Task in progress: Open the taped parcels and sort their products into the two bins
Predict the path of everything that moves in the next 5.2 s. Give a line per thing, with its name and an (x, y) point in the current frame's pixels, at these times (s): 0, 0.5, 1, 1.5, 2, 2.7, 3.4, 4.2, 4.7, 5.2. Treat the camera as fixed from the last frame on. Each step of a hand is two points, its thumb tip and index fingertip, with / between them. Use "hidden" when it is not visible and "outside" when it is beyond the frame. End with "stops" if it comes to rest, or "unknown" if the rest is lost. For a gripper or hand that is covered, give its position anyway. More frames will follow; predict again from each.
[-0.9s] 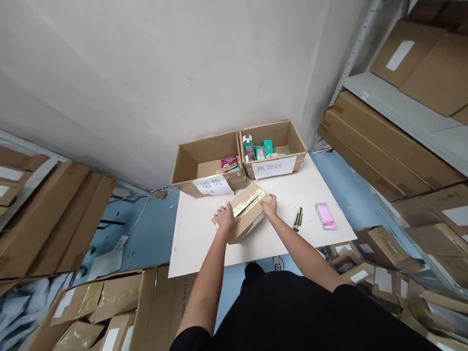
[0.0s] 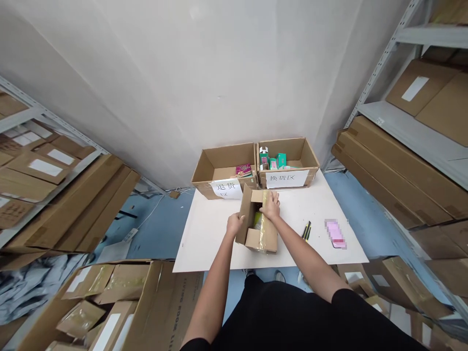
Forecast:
large taped cardboard parcel: (258, 220) (263, 221) (261, 224) (255, 224) (256, 222) (246, 216) (200, 227) (195, 229) stops
yellow-green book: (257, 220) (257, 220) (257, 220) (239, 219) (237, 222) (233, 229) (243, 219) (246, 215) (249, 219) (255, 216)
clear plastic wrap: hidden (262, 231) (262, 231) (246, 232) (247, 227) (248, 221) (264, 217) (267, 220) (271, 232) (271, 232)
left hand: (243, 217)/(244, 220) (260, 231)/(260, 233) (259, 256)/(254, 253) (257, 255)/(254, 254) (255, 251)/(253, 251) (248, 246)/(244, 247) (197, 256)/(195, 255) (251, 233)/(254, 227) (248, 236)/(244, 233) (251, 230)/(249, 226)
right hand: (261, 207)/(271, 192) (287, 213)/(292, 200) (257, 234)/(253, 215) (252, 238)/(252, 219) unknown

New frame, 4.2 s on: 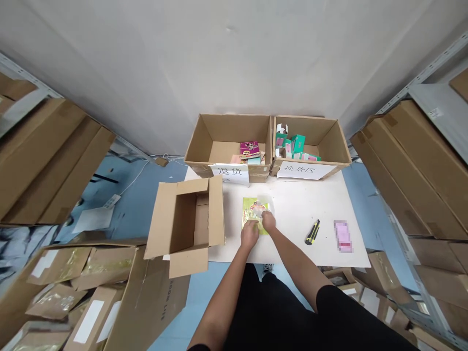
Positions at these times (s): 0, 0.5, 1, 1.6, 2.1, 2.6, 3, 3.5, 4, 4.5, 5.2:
yellow-green book: (255, 214) (255, 215) (262, 212) (281, 196) (279, 183) (278, 177) (256, 156) (252, 142) (252, 150) stops
clear plastic wrap: (266, 207) (268, 217) (268, 217) (268, 217) (268, 217) (268, 217) (268, 217) (268, 217) (268, 217) (270, 222) (203, 212)
left hand: (255, 229)/(258, 222) (248, 227)/(244, 222) (255, 225)/(252, 219) (267, 223)/(260, 201) (301, 225)/(289, 195) (272, 208)/(264, 187) (257, 186)/(256, 165) (232, 144)/(224, 128) (261, 216)/(258, 205) (275, 236)/(276, 227) (188, 256)/(187, 251)
right hand: (265, 218)/(263, 215) (271, 233)/(266, 218) (266, 223)/(268, 211) (309, 222)/(305, 201) (298, 228)/(294, 203) (302, 211)/(299, 190) (271, 183)/(272, 164) (266, 150)/(273, 141) (284, 210)/(286, 198) (272, 234)/(272, 227) (188, 238)/(190, 224)

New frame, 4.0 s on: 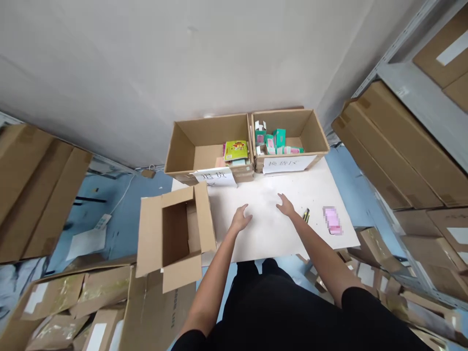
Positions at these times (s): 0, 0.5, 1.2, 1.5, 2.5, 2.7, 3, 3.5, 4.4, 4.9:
large taped cardboard parcel: (179, 233) (179, 233) (186, 231) (191, 246) hidden hidden hidden hidden hidden hidden
clear plastic wrap: (266, 203) (265, 217) (195, 219) (204, 222) outside outside hidden hidden hidden hidden
small taped parcel with white label: (99, 333) (99, 333) (99, 333) (99, 333) (99, 333) (99, 333) (99, 333) (99, 333) (116, 341) (134, 330)
left hand: (252, 215)/(248, 204) (268, 232)/(268, 222) (184, 266)/(182, 261) (191, 272)/(195, 270) outside outside outside (234, 325)/(232, 307) outside outside/(111, 345)
right hand: (274, 205)/(275, 193) (265, 230)/(265, 223) (181, 248)/(181, 235) (218, 265)/(215, 250) outside outside outside (260, 312)/(255, 293) (115, 348)/(92, 344) (141, 324)/(112, 330)

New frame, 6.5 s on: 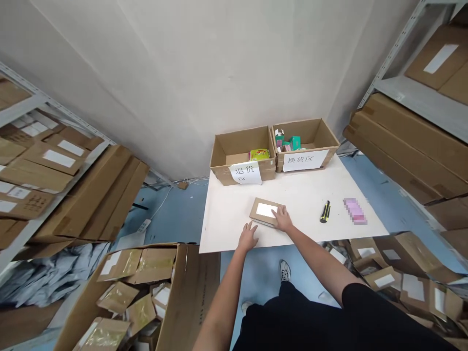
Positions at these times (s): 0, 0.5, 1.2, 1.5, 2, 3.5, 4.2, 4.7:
black and yellow utility knife: (325, 212) (325, 212) (323, 210) (292, 193) (269, 196) (290, 199) (291, 213) (288, 213)
small taped parcel with white label: (267, 213) (269, 201) (269, 197) stops
left hand: (257, 239)/(257, 226) (262, 215)/(258, 204) (264, 213)/(262, 195) (264, 214)/(263, 195) (270, 213)/(265, 194) (271, 212)/(269, 200) (275, 210)/(267, 200) (275, 209)/(267, 200)
right hand: (273, 229)/(272, 211) (276, 210)/(280, 203) (317, 210)/(325, 208) (290, 199)/(295, 192) (270, 197)/(268, 190) (279, 204)/(293, 197) (287, 208)/(289, 208) (284, 209)/(286, 210)

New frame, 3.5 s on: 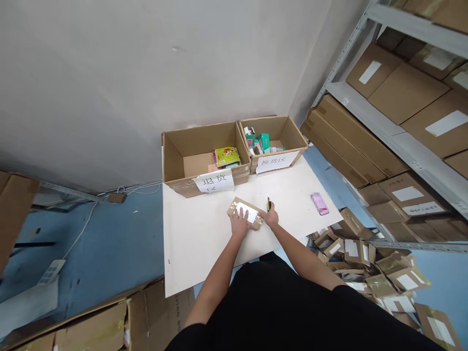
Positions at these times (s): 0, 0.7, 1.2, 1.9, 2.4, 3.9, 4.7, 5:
black and yellow utility knife: (269, 207) (273, 222) (271, 223) (268, 223) (263, 198) (267, 216) (270, 220) (268, 205)
left hand: (251, 224)/(247, 210) (255, 221)/(245, 211) (255, 220)/(245, 210) (248, 215)/(245, 203) (240, 222)/(243, 213) (250, 218)/(244, 209) (246, 211)/(241, 205) (246, 216)/(237, 207)
right hand: (259, 213)/(271, 203) (269, 218)/(270, 217) (266, 219)/(267, 219) (262, 219)/(267, 219) (253, 201)/(260, 195) (263, 212)/(263, 209) (264, 216)/(266, 212) (259, 205)/(267, 201)

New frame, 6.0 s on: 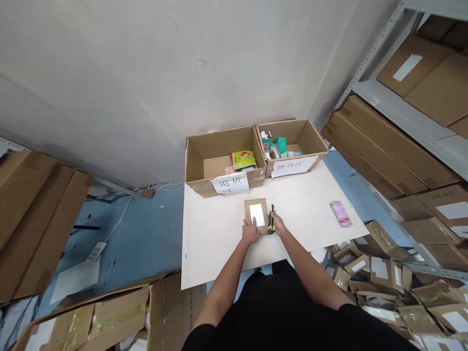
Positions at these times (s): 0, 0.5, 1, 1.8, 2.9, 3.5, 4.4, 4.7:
black and yellow utility knife: (271, 220) (268, 222) (256, 208) (266, 220) (288, 210) (334, 218) (305, 221) (305, 221)
small taped parcel with white label: (257, 215) (257, 216) (258, 217) (258, 216) (265, 215) (278, 209) stops
left hand: (260, 232)/(253, 218) (246, 219)/(242, 208) (259, 227)/(250, 208) (259, 227)/(252, 208) (272, 223)/(265, 213) (287, 217)/(279, 209) stops
right hand: (268, 210)/(269, 216) (262, 213)/(262, 216) (255, 207)/(255, 204) (263, 227)/(263, 218) (280, 208)/(285, 205) (333, 218)/(331, 215) (302, 214)/(299, 214) (301, 215)/(298, 215)

